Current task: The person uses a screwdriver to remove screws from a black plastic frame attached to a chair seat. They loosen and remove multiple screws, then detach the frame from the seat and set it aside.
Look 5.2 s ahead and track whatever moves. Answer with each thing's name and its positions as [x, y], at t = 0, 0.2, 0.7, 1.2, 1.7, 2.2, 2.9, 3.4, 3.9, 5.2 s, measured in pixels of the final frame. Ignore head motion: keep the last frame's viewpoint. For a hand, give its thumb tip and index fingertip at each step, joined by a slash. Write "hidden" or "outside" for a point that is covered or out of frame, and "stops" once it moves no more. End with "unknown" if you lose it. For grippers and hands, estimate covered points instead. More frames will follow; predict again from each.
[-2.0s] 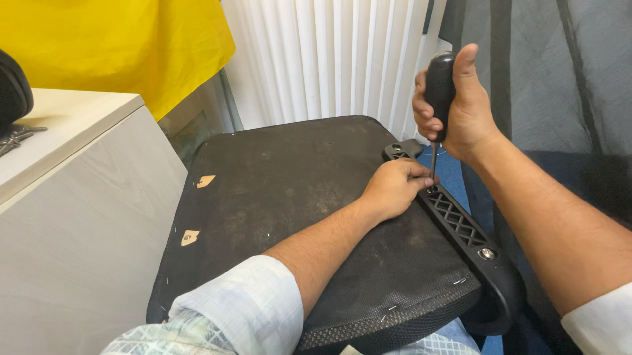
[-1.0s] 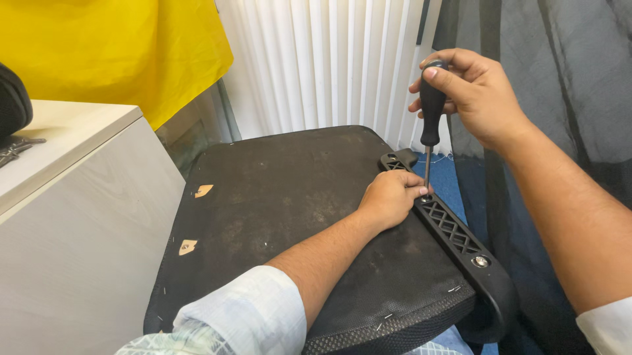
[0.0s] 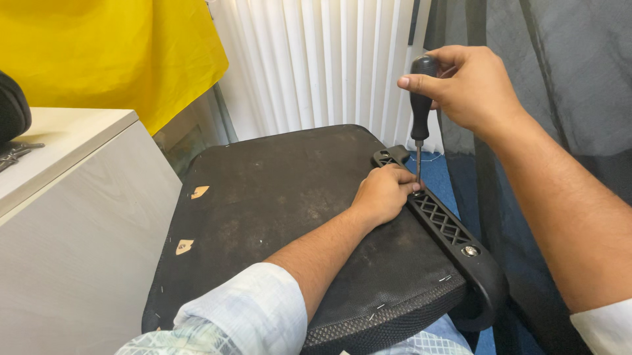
black-handled screwdriver: [420, 118] [427, 117] [440, 116] [431, 118] [428, 118] [432, 119] stops
left hand: [417, 186]/[418, 182] [415, 188]/[420, 184] [408, 187]/[415, 184] stops
right hand: [404, 86]/[420, 73] [423, 83]/[435, 59] [431, 76]/[450, 61] [435, 77]/[426, 54] [420, 86]/[420, 49] [423, 91]/[428, 60] [432, 87]/[428, 59] [436, 81]/[441, 57] [427, 88]/[433, 64] [443, 77]/[434, 52]

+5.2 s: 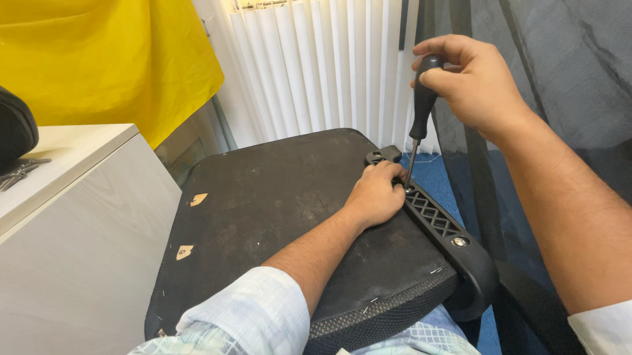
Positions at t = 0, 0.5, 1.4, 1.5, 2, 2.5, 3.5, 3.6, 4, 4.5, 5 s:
black-handled screwdriver: [421, 118] [418, 117] [420, 118] [419, 118] [418, 118] [416, 117] [414, 116] [414, 116] [418, 115] [408, 116] [417, 114]
left hand: [398, 187]/[403, 179] [397, 187]/[404, 180] [399, 187]/[405, 178] [403, 186]/[407, 176] [409, 175]/[412, 172] [412, 172]/[417, 167] [403, 170]/[412, 168] [405, 171]/[412, 168] [409, 176]/[410, 171] [407, 174]/[408, 171] [409, 171]/[414, 169]
right hand: [425, 75]/[415, 52] [414, 83]/[412, 52] [413, 83]/[417, 65] [415, 87]/[414, 63] [410, 86]/[416, 63] [403, 84]/[411, 60] [403, 82]/[411, 59] [409, 82]/[414, 58] [405, 82]/[410, 58] [392, 84]/[399, 65] [404, 71]/[407, 58]

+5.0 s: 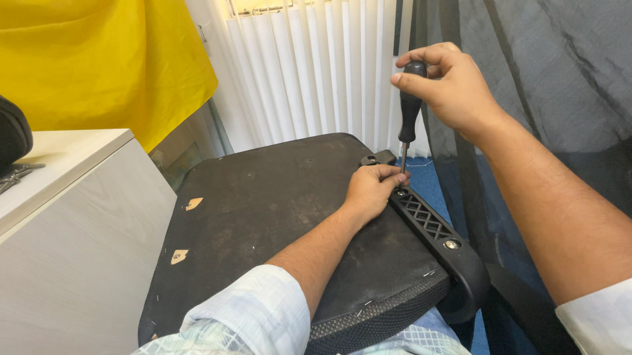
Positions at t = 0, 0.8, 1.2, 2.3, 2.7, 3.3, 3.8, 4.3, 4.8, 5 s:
left hand: [402, 176]/[407, 175] [406, 182]/[403, 179] [402, 179]/[402, 177] [402, 181]/[402, 179] [402, 183]/[405, 178] [403, 179]/[403, 176] [396, 178]/[404, 176] [389, 189]/[398, 183] [399, 174]/[408, 167] [400, 165]/[409, 160]
right hand: [397, 80]/[399, 67] [412, 77]/[399, 63] [402, 87]/[400, 63] [413, 73]/[403, 54] [394, 88]/[399, 68] [393, 93]/[394, 70] [401, 85]/[403, 67] [393, 92]/[396, 66] [392, 85]/[401, 71] [399, 81]/[400, 64]

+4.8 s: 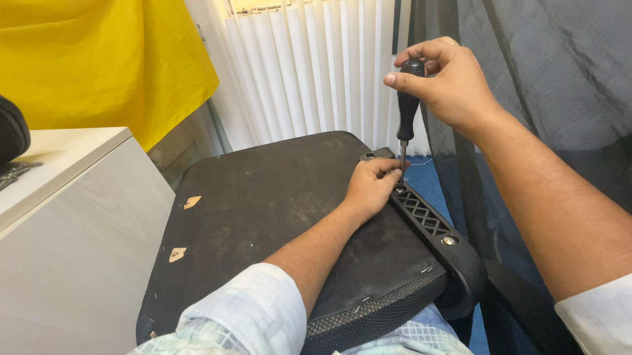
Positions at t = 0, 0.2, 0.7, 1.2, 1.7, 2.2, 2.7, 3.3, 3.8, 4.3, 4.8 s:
left hand: [398, 172]/[407, 165] [399, 164]/[408, 159] [402, 166]/[403, 163] [406, 165]/[405, 162] [405, 162]/[409, 162] [410, 170]/[399, 169] [404, 168]/[406, 164] [406, 167]/[406, 164] [403, 177]/[399, 170] [405, 156]/[408, 159] [408, 159]/[407, 160]
right hand: [392, 83]/[400, 68] [398, 78]/[399, 61] [392, 89]/[399, 54] [400, 83]/[407, 63] [399, 81]/[404, 62] [398, 91]/[404, 69] [401, 87]/[406, 68] [406, 81]/[413, 45] [407, 77]/[399, 53] [405, 80]/[409, 55] [402, 81]/[408, 57]

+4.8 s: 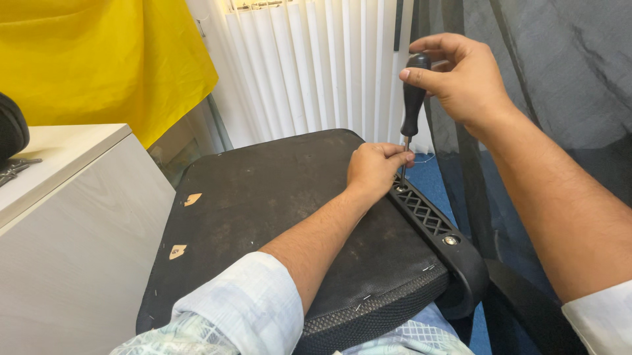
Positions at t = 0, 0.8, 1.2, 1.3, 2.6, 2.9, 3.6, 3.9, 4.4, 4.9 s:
black-handled screwdriver: [412, 114] [411, 114] [414, 116] [414, 117] [423, 121] [458, 118] [492, 181] [493, 180] [490, 184] [490, 188]
left hand: [411, 156]/[410, 157] [402, 158]/[409, 157] [409, 164]/[402, 161] [409, 165]/[401, 163] [414, 171]/[405, 164] [388, 182]/[397, 179] [393, 185]/[402, 181] [398, 184]/[403, 179] [399, 187]/[399, 185] [402, 188]/[395, 185]
right hand: [405, 76]/[411, 52] [406, 78]/[407, 56] [409, 76]/[401, 58] [403, 81]/[404, 61] [411, 91]/[417, 68] [463, 81]/[472, 64] [529, 169]/[545, 158] [534, 174]/[546, 159] [533, 168]/[538, 159] [532, 177]/[539, 165]

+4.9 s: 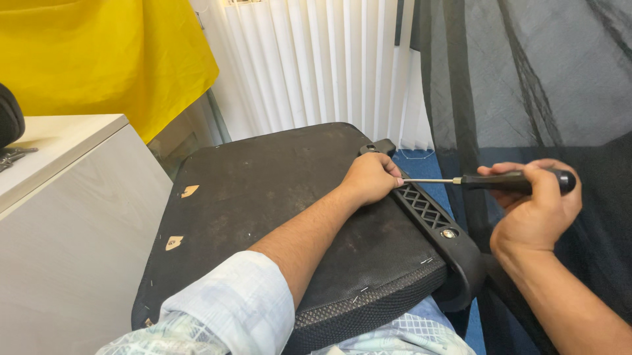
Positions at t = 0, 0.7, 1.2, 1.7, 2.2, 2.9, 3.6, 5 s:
black-handled screwdriver: [490, 181] [456, 164] [280, 165] [230, 180] [239, 190] [438, 134] [463, 132] [492, 196]
left hand: [402, 181]/[395, 178] [371, 154]/[367, 153] [191, 130]/[188, 128] [45, 148]/[44, 139] [3, 171]/[5, 162] [375, 230]/[375, 213] [440, 235]/[441, 226] [427, 263]/[455, 227]
right hand: [533, 171]/[540, 158] [425, 146]/[439, 139] [274, 185]/[270, 154] [223, 200]/[215, 169] [231, 213]/[225, 184] [438, 64]/[426, 69] [461, 69]/[473, 51] [432, 149]/[440, 152]

